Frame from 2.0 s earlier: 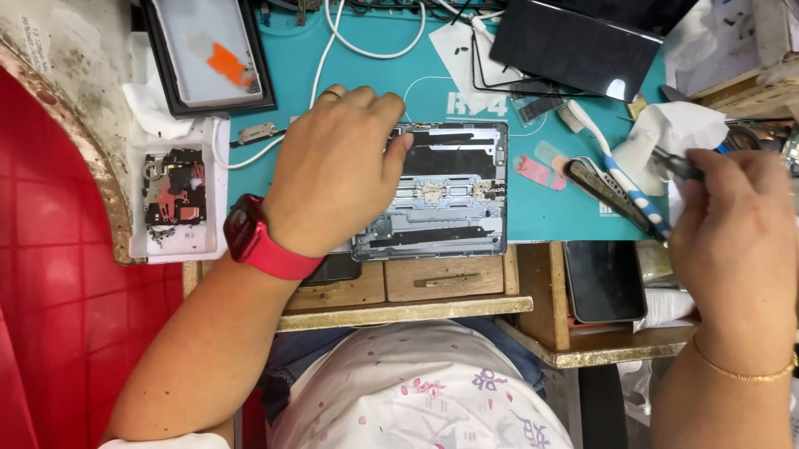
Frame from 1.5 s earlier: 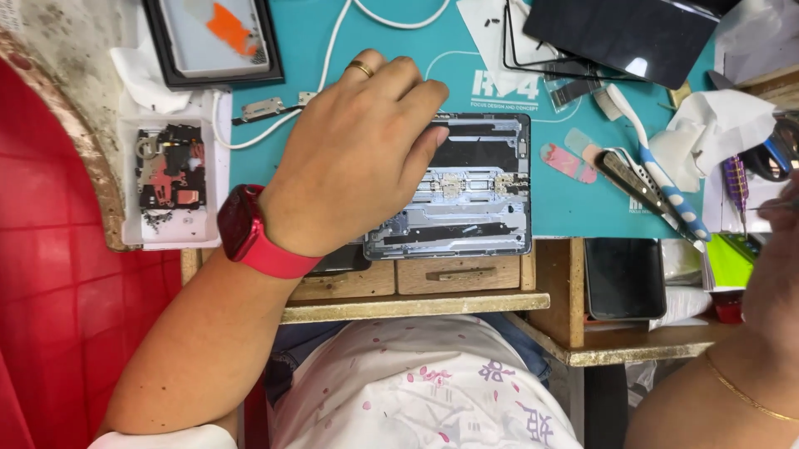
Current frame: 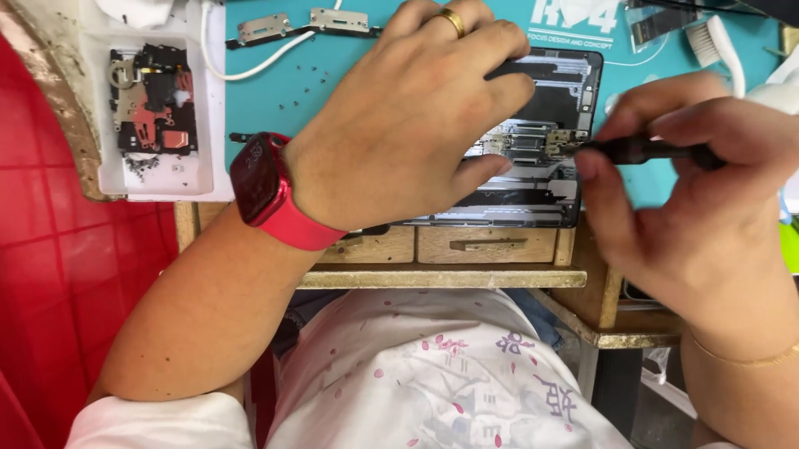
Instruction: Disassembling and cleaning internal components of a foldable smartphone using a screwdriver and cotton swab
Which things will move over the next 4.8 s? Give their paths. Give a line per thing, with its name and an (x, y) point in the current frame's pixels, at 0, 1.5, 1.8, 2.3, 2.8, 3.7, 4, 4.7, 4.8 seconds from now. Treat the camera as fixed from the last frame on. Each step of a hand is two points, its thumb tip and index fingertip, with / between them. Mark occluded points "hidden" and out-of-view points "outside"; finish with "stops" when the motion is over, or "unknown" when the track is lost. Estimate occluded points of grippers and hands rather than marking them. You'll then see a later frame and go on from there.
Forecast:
black precision screwdriver: (655, 151) (687, 145) (660, 169) (671, 152) (673, 153) (707, 145) (690, 141) (705, 144) (703, 145)
left hand: (505, 167)/(502, 106) (511, 120)/(501, 160) (503, 119)/(501, 157) (507, 113)/(504, 151) (519, 121)/(512, 150) (530, 131)/(528, 167) (528, 133)/(521, 174) (507, 110)/(513, 144) (502, 114)/(515, 143)
right hand: (593, 170)/(682, 143) (622, 156)/(719, 119) (595, 170)/(692, 160) (609, 159)/(701, 140) (616, 173)/(705, 141) (655, 159)/(735, 118) (636, 148)/(715, 121) (651, 155)/(733, 119) (647, 155)/(729, 125)

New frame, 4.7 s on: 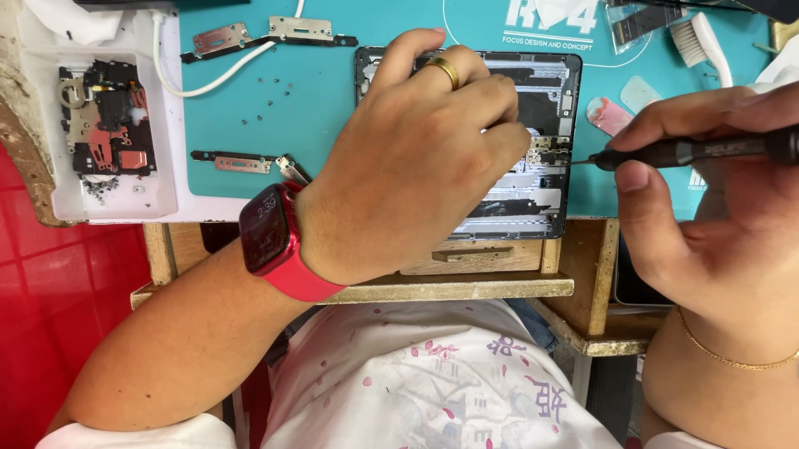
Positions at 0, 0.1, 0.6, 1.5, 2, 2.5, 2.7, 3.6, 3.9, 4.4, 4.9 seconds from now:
black precision screwdriver: (689, 151) (687, 152) (684, 160) (671, 173) (660, 166) (690, 162) (685, 162) (688, 139) (642, 165) (689, 120) (708, 122)
left hand: (479, 117)/(488, 152) (475, 120)/(490, 150) (478, 120)/(490, 151) (489, 124)/(491, 154) (537, 184)/(532, 200) (504, 133)/(518, 154) (507, 139)/(522, 158) (470, 115)/(480, 144) (464, 105)/(479, 143) (507, 111)/(508, 136) (502, 115)/(511, 141)
right hand: (633, 160)/(719, 123) (630, 160)/(715, 130) (622, 152)/(684, 134) (618, 182)/(702, 162) (625, 178)/(643, 136) (641, 180)/(742, 157) (623, 180)/(746, 153) (637, 137)/(739, 125) (613, 163)/(671, 159) (655, 143)/(737, 102) (648, 130)/(691, 101)

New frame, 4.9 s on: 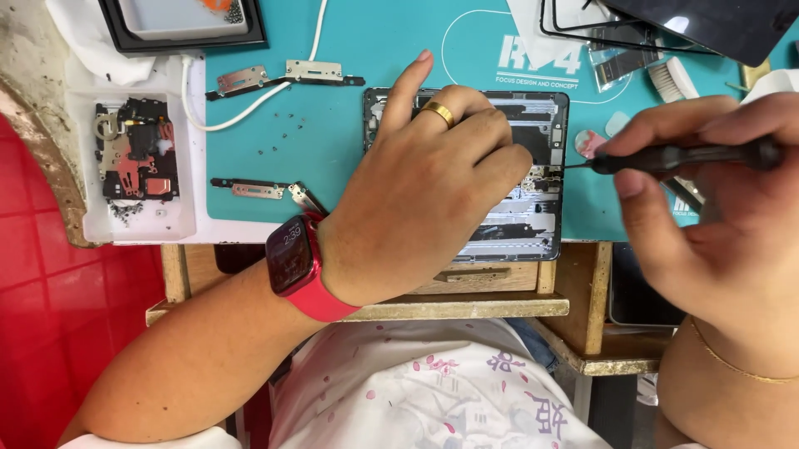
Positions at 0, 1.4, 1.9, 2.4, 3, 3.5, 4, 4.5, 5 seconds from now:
black precision screwdriver: (679, 157) (702, 143) (732, 95) (734, 100) (702, 158) (635, 177) (624, 174) (600, 157) (596, 176)
left hand: (494, 149)/(503, 172) (506, 126)/(517, 152) unknown
right hand: (627, 162)/(663, 139) (703, 153)/(702, 115) (762, 107)/(744, 59) (763, 104)/(743, 67) (644, 162)/(737, 115) (588, 178)/(667, 165) (586, 170)/(645, 176) (581, 148)/(584, 146) (552, 187)/(605, 173)

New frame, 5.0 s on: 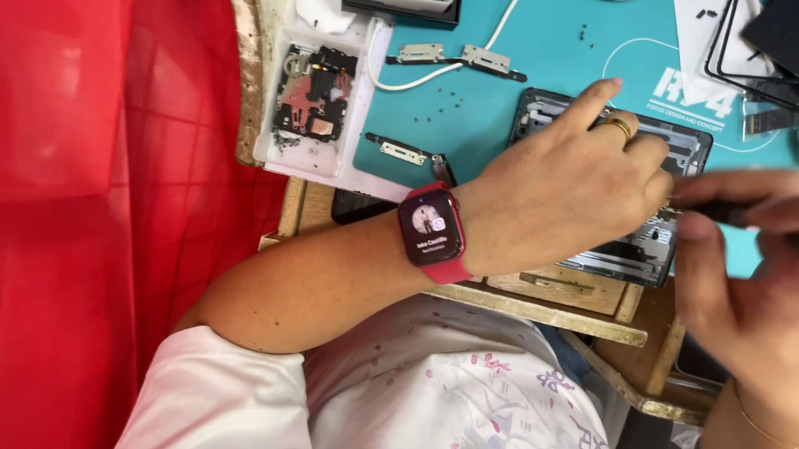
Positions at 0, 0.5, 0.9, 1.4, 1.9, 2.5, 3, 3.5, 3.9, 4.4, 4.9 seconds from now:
black precision screwdriver: (737, 212) (782, 216) outside outside (777, 219) (781, 215) (733, 225) (787, 207) outside outside outside
left hand: (631, 173)/(629, 192) (628, 153)/(616, 187) (639, 175)/(639, 194) (622, 168)/(614, 201) (648, 181)/(633, 195) (631, 178)/(629, 193) (632, 172)/(623, 196) (649, 177)/(628, 199) (657, 188)/(633, 204) (643, 187)/(650, 202) (581, 20)/(579, 30)
right hand: (683, 215)/(748, 211) (737, 220)/outside (737, 215)/(794, 206) (745, 205)/outside (714, 204)/outside (728, 210)/outside (715, 213)/(778, 229) (722, 207)/outside (749, 219)/outside (768, 220)/outside outside

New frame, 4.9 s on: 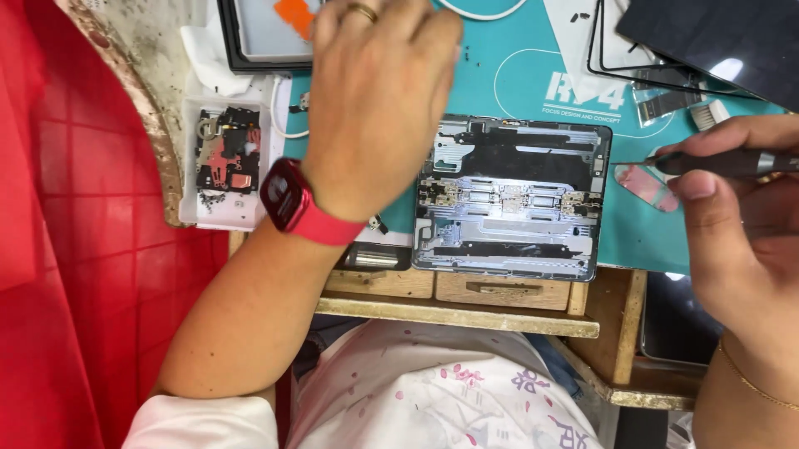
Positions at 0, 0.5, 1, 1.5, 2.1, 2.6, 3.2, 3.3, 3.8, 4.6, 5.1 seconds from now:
black precision screwdriver: (737, 163) (737, 158) (731, 166) (730, 164) (715, 152) (743, 162) (668, 199) (631, 201) (653, 201) (656, 204) (690, 205)
left hand: (448, 47)/(450, 56) (406, 60)/(440, 43) (548, 199)/(573, 191) (555, 213)/(578, 192) (551, 217)/(582, 191) (547, 212)/(576, 201) (552, 220)/(579, 200) (553, 220)/(581, 201) (553, 218)/(580, 201) (541, 185)/(560, 203) (476, 89)/(525, 60)
right hand: (693, 164)/(699, 148) (696, 158)/(699, 145) (665, 178)/(760, 121) (664, 180)/(751, 122) (657, 168)/(732, 118) (675, 185)/(762, 137) (644, 198)/(694, 197) (640, 192)/(701, 223) (609, 214)/(675, 172) (658, 207)/(652, 180) unknown

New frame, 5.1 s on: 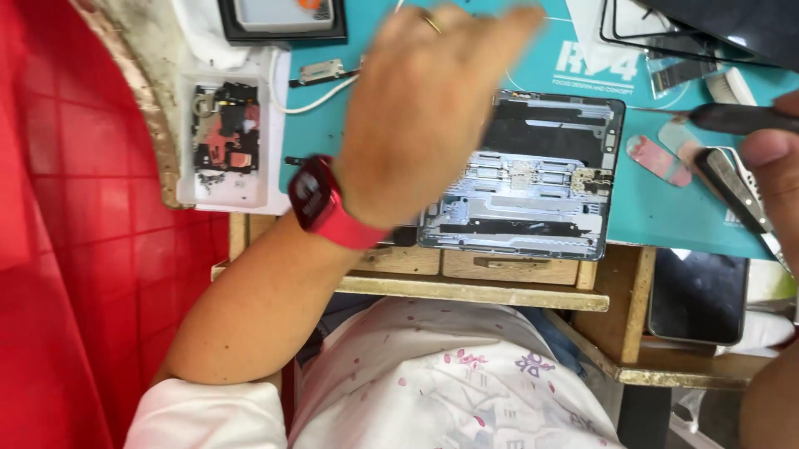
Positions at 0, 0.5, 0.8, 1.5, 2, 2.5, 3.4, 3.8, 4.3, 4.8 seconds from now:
foldable smartphone chassis: (521, 175) (521, 175) (521, 175) (523, 167) (538, 166) (690, 264) (605, 366) (653, 404) (631, 388) hidden
black precision screwdriver: (708, 172) (731, 176) (751, 172) (784, 174) stops

